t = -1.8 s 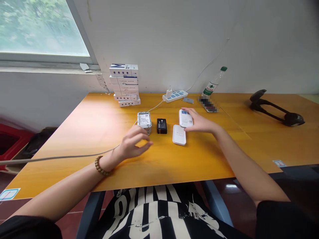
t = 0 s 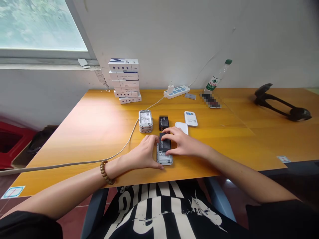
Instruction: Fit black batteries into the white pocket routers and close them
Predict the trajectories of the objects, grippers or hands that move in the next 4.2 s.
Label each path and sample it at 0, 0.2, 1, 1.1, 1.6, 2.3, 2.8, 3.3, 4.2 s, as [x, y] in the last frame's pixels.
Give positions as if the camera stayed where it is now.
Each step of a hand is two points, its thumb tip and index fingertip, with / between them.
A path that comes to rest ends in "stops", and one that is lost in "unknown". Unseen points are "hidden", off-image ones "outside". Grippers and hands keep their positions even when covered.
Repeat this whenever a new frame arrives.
white pocket router body: [165, 152] [165, 151] [165, 152] [164, 151] [164, 151] [165, 150] [164, 150] [166, 145] [161, 134]
black battery: [164, 142] [164, 142] [164, 151] [164, 150] [163, 150] hidden hidden hidden hidden
white router back cover: [181, 129] [181, 129] [181, 129] [181, 129] [180, 131] [165, 148] [164, 150] [166, 144] [161, 133]
left hand: [164, 170]/[160, 145] [163, 169]/[162, 143] [165, 169]/[166, 143] [164, 170]/[165, 143] [162, 170]/[163, 138] [164, 168]/[163, 133] [164, 166]/[166, 136] [165, 162]/[164, 129] unknown
right hand: [166, 154]/[161, 143] [165, 154]/[160, 145] [170, 170]/[160, 156] [174, 154]/[165, 142] [177, 143]/[171, 125] [169, 164]/[161, 144] [167, 166]/[159, 146] [166, 134]/[168, 138] [161, 149]/[160, 148]

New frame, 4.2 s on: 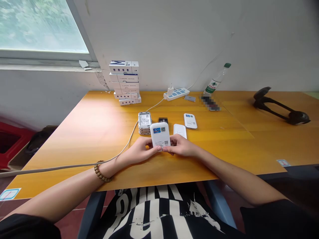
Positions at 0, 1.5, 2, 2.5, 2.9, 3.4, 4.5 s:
white pocket router body: [160, 136] [190, 120] stops
white pocket router body: [145, 121] hidden [153, 134] [160, 156] [162, 155] [161, 155] [163, 151]
black battery: [163, 121] [163, 121] [163, 123] [166, 132] [162, 148] [161, 154] hidden
white router back cover: [160, 135] [190, 119] stops
white router back cover: [180, 131] [180, 131] [180, 131] [180, 131] [180, 131] [180, 131] [162, 149]
right hand: [160, 151]/[159, 151] [191, 129]/[185, 111] [165, 130]/[159, 118] [166, 141]/[163, 131] [164, 157]/[158, 149] [166, 172]/[158, 158] [164, 164]/[163, 146]

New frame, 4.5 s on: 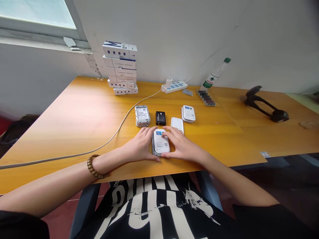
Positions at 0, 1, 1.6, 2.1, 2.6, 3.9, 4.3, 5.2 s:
white pocket router body: [160, 143] [162, 141] [159, 138] [157, 127] [160, 135] [189, 112] [193, 111] [193, 111]
white pocket router body: [143, 114] [143, 114] [143, 114] [143, 114] [143, 114] [143, 115] [163, 146] [161, 141]
black battery: [160, 118] [160, 118] [160, 118] [160, 118] [160, 118] [160, 118] [163, 118] [164, 132]
white router back cover: [161, 141] [162, 141] [159, 139] [157, 127] [161, 135] [189, 111] [193, 110] [193, 110]
left hand: [160, 162]/[160, 129] [162, 154]/[165, 129] [155, 135]/[152, 137] [158, 135]/[158, 135] [163, 145]/[159, 145] [146, 124]/[142, 108] [162, 163]/[166, 137] [159, 155]/[156, 134]
right hand: [161, 156]/[161, 138] [160, 128]/[162, 134] [160, 136]/[158, 136] [157, 139]/[154, 138] [158, 151]/[156, 117] [189, 122]/[185, 102] [162, 124]/[159, 113] [162, 141]/[161, 131]

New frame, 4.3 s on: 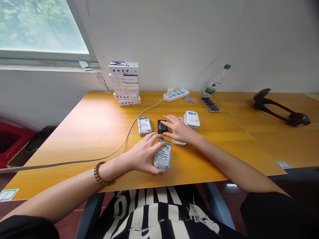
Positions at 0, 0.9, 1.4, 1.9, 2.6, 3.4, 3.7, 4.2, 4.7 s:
white pocket router body: [162, 155] [162, 150] [162, 149] [163, 148] [162, 148] [162, 148] [164, 147] [160, 148] [158, 139]
black battery: [162, 126] [163, 140] [162, 144] [163, 145] [162, 146] hidden hidden hidden hidden
white router back cover: [179, 136] [179, 136] [179, 136] [179, 136] [167, 137] [162, 147] [164, 146] [160, 148] [158, 139]
left hand: [164, 173]/[167, 146] [161, 164]/[158, 143] [161, 163]/[160, 138] [160, 162]/[161, 140] [161, 164]/[159, 134] [161, 162]/[164, 136] [164, 163]/[164, 138] [156, 144]/[154, 148] [159, 142]/[160, 142]
right hand: [164, 132]/[160, 122] [164, 149]/[162, 139] [163, 153]/[156, 144] [173, 146]/[165, 134] [169, 152]/[163, 131] [164, 145]/[162, 136] [164, 139]/[169, 144] [162, 147]/[169, 150] [160, 151]/[162, 151]

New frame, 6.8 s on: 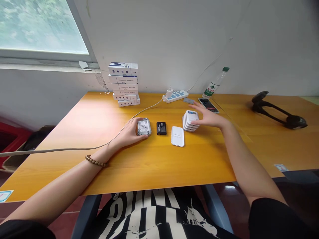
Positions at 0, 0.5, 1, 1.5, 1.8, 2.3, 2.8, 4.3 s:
white pocket router body: [144, 127] [159, 155] [159, 155] [159, 152] stops
black battery: [161, 128] [161, 128] [161, 126] [162, 128] [163, 129] [159, 141] [162, 148] hidden
white router back cover: [178, 136] [178, 136] [178, 136] [178, 136] [178, 136] [178, 136] [178, 136] [162, 147]
left hand: [147, 135]/[144, 120] [159, 172]/[163, 146] [156, 173]/[158, 149] [158, 169]/[160, 144] [157, 165]/[158, 144] [158, 164]/[156, 138] [160, 165]/[161, 137] [160, 166]/[160, 133]
right hand: [190, 121]/[188, 105] [162, 135]/[157, 126] [164, 132]/[159, 127] [163, 133]/[159, 124] [164, 136]/[160, 125] [161, 151]/[155, 141] [169, 170]/[159, 155] [165, 164]/[160, 148]

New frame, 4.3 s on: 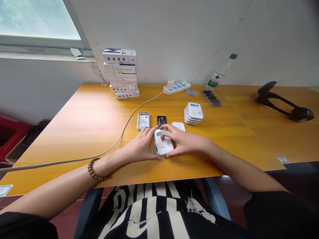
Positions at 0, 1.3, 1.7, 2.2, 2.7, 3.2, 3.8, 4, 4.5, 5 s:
white pocket router body: [162, 144] [163, 142] [163, 142] [155, 137] [158, 130] [196, 105] [197, 108] stops
white pocket router body: [144, 121] [144, 121] [144, 121] [144, 121] [144, 121] [144, 122] [145, 122] [146, 123] [146, 122] [154, 131]
white router back cover: [163, 141] [164, 142] [164, 142] [156, 137] [158, 130] [196, 104] [197, 107] stops
left hand: [161, 160]/[161, 127] [162, 155]/[164, 128] [160, 147]/[159, 127] [152, 128]/[152, 137] [159, 139]/[155, 144] [148, 129]/[145, 117] [147, 131]/[145, 122] [148, 132]/[147, 124] [148, 133]/[146, 123] [155, 142]/[153, 133]
right hand: [166, 158]/[161, 142] [162, 129]/[162, 132] [163, 131]/[167, 139] [156, 151]/[155, 149] [158, 148]/[157, 115] [194, 114]/[193, 97] [196, 116]/[193, 99] [196, 116]/[193, 98] [168, 123]/[164, 116] [164, 130]/[161, 120]

